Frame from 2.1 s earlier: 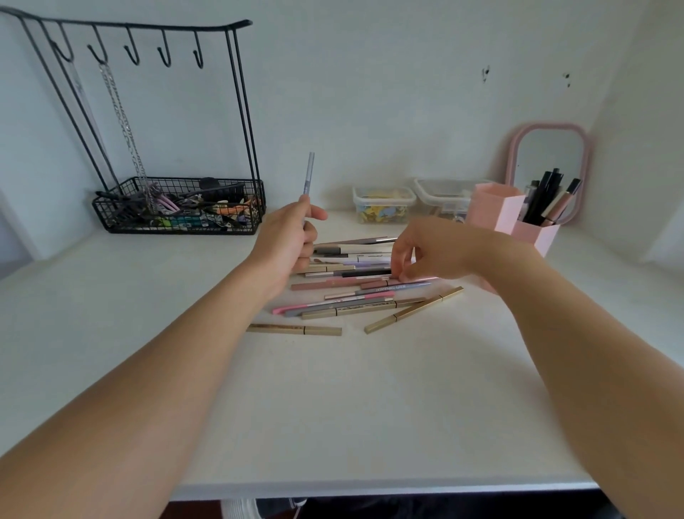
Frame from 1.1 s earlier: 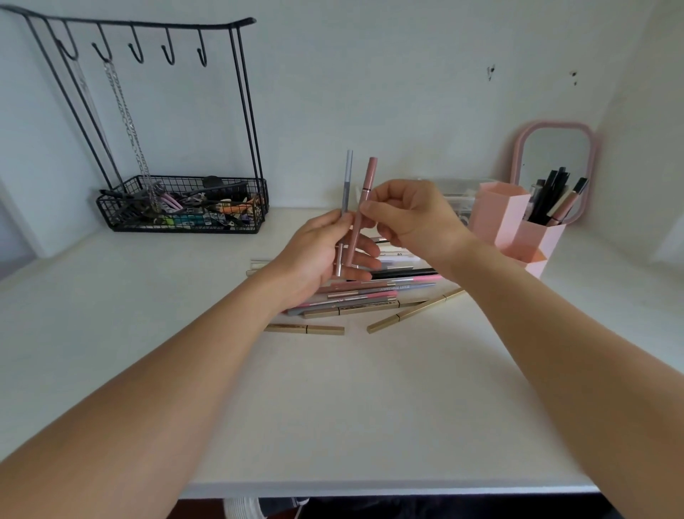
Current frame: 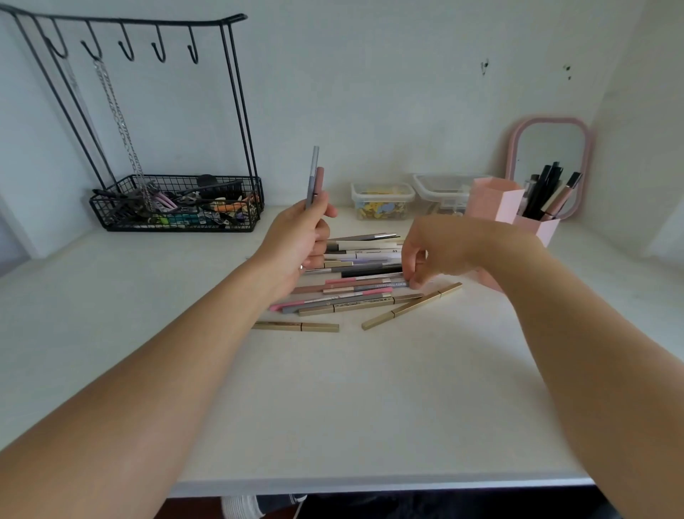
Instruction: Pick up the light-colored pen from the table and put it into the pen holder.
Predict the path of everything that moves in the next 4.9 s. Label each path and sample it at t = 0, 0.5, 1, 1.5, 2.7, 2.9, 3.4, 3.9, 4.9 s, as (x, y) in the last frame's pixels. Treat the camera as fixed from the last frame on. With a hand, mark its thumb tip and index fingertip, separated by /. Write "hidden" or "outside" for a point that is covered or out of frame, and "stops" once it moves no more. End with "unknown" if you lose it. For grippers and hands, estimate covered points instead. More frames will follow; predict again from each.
silver and gray pen: (310, 201) (305, 196) (311, 194) (287, 195) (297, 195) (314, 195) (313, 198) (295, 199) (302, 196)
dusty pink pen: (317, 198) (313, 189) hidden hidden hidden hidden (318, 195) (302, 192) hidden
lilac pen with metallic cap: (374, 287) (338, 186) (320, 190) (290, 191) (305, 194) (319, 195) (321, 195) (297, 196) (313, 186)
gray pen: (331, 304) (331, 304) (331, 304) (331, 304) (335, 207) (317, 210) (312, 206) (290, 206) (308, 200)
pink and silver pen: (374, 279) (374, 279) (374, 279) (374, 279) (374, 279) (374, 279) (374, 279) (374, 279) (341, 196)
left hand: (325, 195)/(332, 217) (337, 184)/(332, 214) (333, 195)/(329, 219) (297, 186)/(309, 210) (336, 182)/(330, 211) (348, 196)/(340, 215) (341, 187)/(337, 218) (314, 184)/(320, 219) (322, 179)/(319, 221)
right hand: (407, 287)/(404, 284) (360, 235)/(364, 244) (326, 240)/(322, 243) (353, 288)/(353, 287) (338, 241)/(341, 244) (324, 240)/(325, 243) (328, 259)/(329, 255) (380, 269)/(373, 269) (342, 229)/(342, 230)

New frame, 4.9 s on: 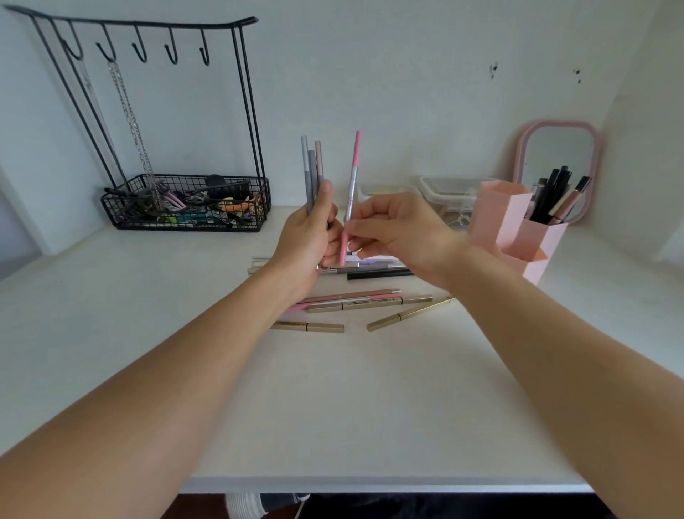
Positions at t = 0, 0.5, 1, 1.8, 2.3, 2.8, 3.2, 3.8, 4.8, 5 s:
silver and gray pen: (310, 197) (320, 198) (297, 195) (300, 199) (315, 203) (337, 203) (311, 199) (285, 195) (339, 204) (334, 203)
lilac pen with metallic cap: (321, 187) (326, 198) (304, 195) (307, 198) (323, 200) (344, 201) hidden hidden hidden hidden
pink and silver pen: (351, 198) (331, 208) (310, 193) (315, 197) (330, 197) (323, 198) (318, 199) (291, 195) hidden hidden
black pen: (385, 275) (385, 275) (385, 275) (390, 276) (361, 206) (352, 208) (326, 207) (297, 191) (351, 200) hidden
rose gold pen: (347, 295) (347, 295) (347, 295) (347, 295) (347, 295) (347, 295) (347, 295) (364, 283) (354, 214) (349, 205)
left hand: (330, 180)/(326, 222) (355, 199)/(350, 214) (328, 195)/(317, 220) (337, 196)/(322, 227) (358, 187)/(355, 219) (386, 207)/(370, 225) (344, 202)/(339, 213) (320, 187)/(302, 215) (370, 240)/(362, 237) (355, 218)/(353, 227)
right hand: (348, 230)/(349, 231) (337, 240)/(338, 237) (382, 265)/(384, 264) (399, 275)/(395, 272) (362, 212)/(359, 220) (352, 224)/(352, 227) (358, 246)/(359, 252) (370, 291)/(376, 289) (347, 229)/(354, 238) (349, 220)/(353, 228)

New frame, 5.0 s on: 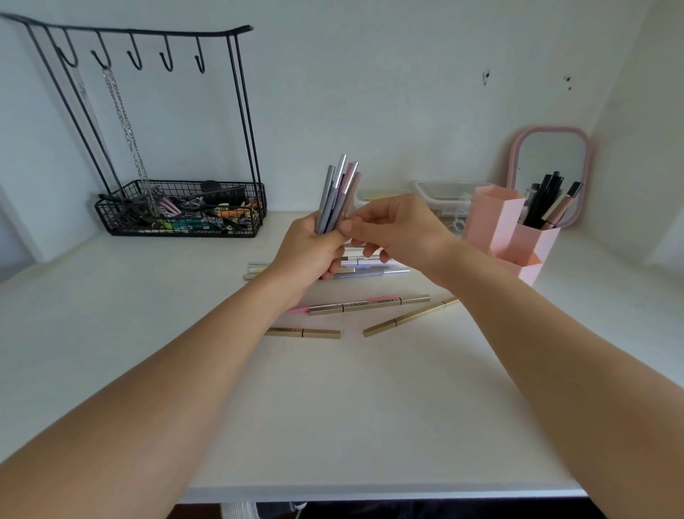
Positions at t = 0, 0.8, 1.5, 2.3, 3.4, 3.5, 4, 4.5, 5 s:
silver and gray pen: (329, 209) (279, 205) (303, 200) (264, 200) (292, 202) (288, 203) (280, 200) (283, 202) (293, 199)
pink and silver pen: hidden hidden (309, 210) (272, 203) (297, 208) (295, 208) (287, 205) (290, 208) (301, 207)
rose gold pen: (344, 211) (292, 203) (321, 208) hidden hidden hidden hidden hidden hidden
pink and silver pen: (344, 304) (344, 298) (332, 211) (275, 197) hidden hidden hidden hidden hidden
white pen with gray cap: (351, 253) (351, 253) (353, 253) (355, 253) (311, 213) (308, 213) (298, 200) (299, 201) (311, 202)
white pen with gray cap: hidden hidden hidden hidden (369, 265) (369, 265) (364, 265) (365, 224) (323, 207)
left hand: (350, 223)/(349, 232) (315, 191)/(302, 220) (366, 210)/(349, 222) (301, 190)/(288, 214) (330, 201)/(324, 224) (324, 200)/(322, 216) (319, 190)/(305, 216) (328, 188)/(316, 216) (356, 206)/(335, 213)
right hand: (345, 225)/(348, 233) (361, 306)/(364, 297) (336, 243)/(337, 241) (385, 254)/(381, 247) (394, 231)/(392, 229) (418, 239)/(410, 243) (397, 264)/(395, 259) (388, 236)/(392, 239) (333, 259)/(339, 263)

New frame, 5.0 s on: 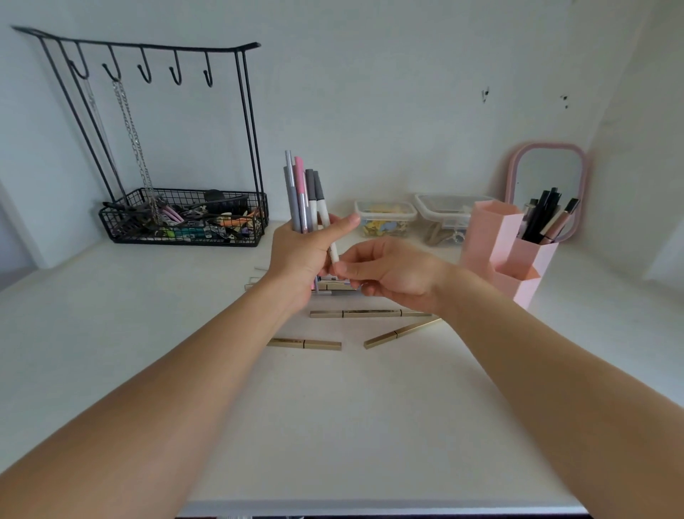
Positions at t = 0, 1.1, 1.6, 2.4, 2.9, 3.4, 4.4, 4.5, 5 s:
silver and gray pen: (296, 211) (318, 215) (283, 211) (361, 228) (398, 230) (429, 234) (508, 156) (498, 161) (489, 179)
pink and silver pen: (305, 218) (326, 224) (292, 215) hidden hidden hidden hidden hidden hidden
white pen with gray cap: (314, 214) (334, 217) (301, 209) hidden hidden hidden hidden hidden hidden
white pen with gray cap: (326, 219) (335, 219) (303, 210) hidden hidden hidden hidden hidden hidden
left hand: (359, 219)/(338, 225) (351, 227)/(348, 237) (328, 203)/(311, 226) (362, 247)/(382, 228) (372, 251)/(382, 256) (359, 255)/(363, 256) (362, 256)/(368, 256) (361, 256)/(367, 256) (357, 252)/(363, 252)
right hand: (335, 270)/(341, 275) (374, 211)/(372, 232) (387, 262)/(388, 268) (332, 235)/(340, 229) (375, 211)/(367, 224) (406, 213)/(410, 224) (481, 147)/(485, 158) (472, 157)/(477, 163) (460, 187)/(483, 162)

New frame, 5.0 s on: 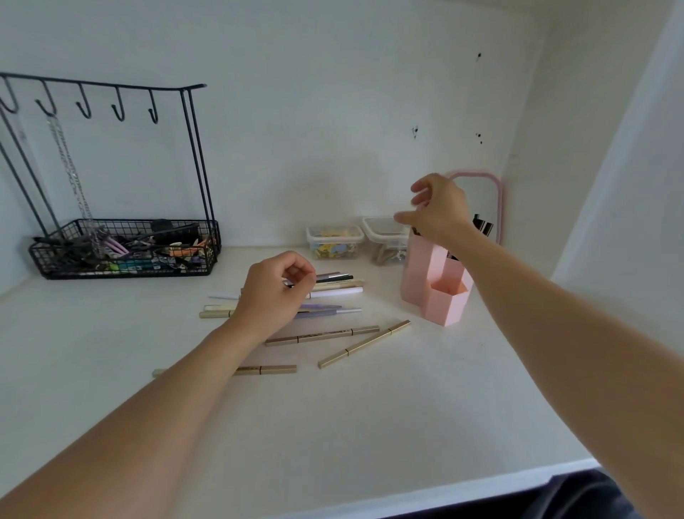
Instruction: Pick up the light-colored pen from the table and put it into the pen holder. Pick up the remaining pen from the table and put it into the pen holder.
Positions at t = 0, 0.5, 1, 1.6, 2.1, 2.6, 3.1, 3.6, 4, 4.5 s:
silver and gray pen: (419, 209) (413, 225) stops
white pen with tan ends: (337, 285) (337, 285) (337, 285) (337, 285) (320, 307) (298, 261) (274, 253) (275, 263) (299, 268) (267, 257)
white pen: (332, 292) (332, 292) (332, 292) (332, 292) (332, 292) (332, 292) (332, 292) (336, 285) (309, 262) (275, 255)
left hand: (308, 277)/(314, 277) (249, 268)/(246, 264) (285, 288)/(275, 286) (272, 265)/(270, 268) (265, 253)/(268, 258) (314, 281)/(311, 257) (277, 243)/(290, 265) (275, 259)/(293, 267) (301, 260)/(320, 267) (278, 241)/(284, 261)
right hand: (397, 214)/(414, 192) (286, 275)/(293, 290) (304, 284)/(302, 285) (322, 311)/(318, 303) (323, 314)/(324, 305) (299, 251)/(302, 233) (325, 314)/(329, 312) (331, 280)/(335, 286) (308, 258)/(313, 262) (330, 310)/(333, 302)

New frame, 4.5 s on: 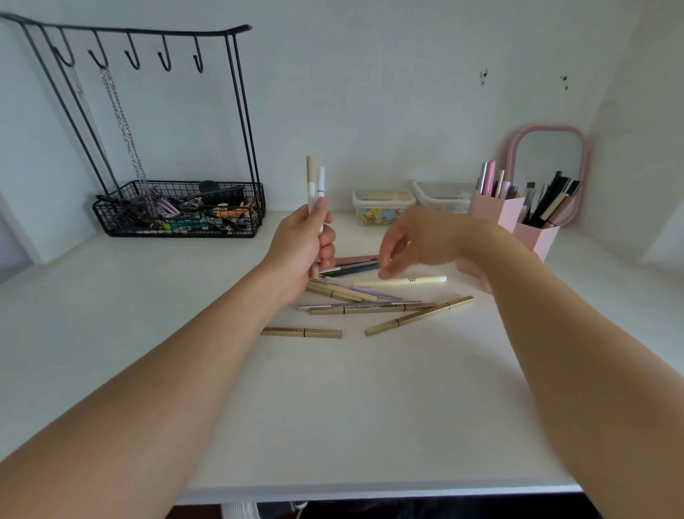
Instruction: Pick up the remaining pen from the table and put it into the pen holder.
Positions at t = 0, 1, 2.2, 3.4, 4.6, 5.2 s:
white pen with tan ends: (312, 217) (330, 224) (297, 221) (305, 215) (279, 212) (289, 212)
cream pen: (400, 281) (348, 219) (300, 211) (309, 211) hidden (298, 202)
dark green pen: (361, 269) (361, 269) (365, 269) (318, 224) (289, 218) (294, 220)
thin lavender pen: (361, 290) (361, 290) (361, 290) (361, 290) (362, 284) (318, 234)
left hand: (325, 199)/(330, 221) (350, 199)/(355, 224) (318, 196)/(317, 215) (341, 204)/(334, 221) (312, 194)/(300, 221) (335, 182)/(327, 223)
right hand: (379, 276)/(382, 268) (349, 215)/(348, 222) (380, 264)/(379, 258) (326, 243)/(326, 245) (356, 293)/(373, 290) (315, 244)/(323, 244)

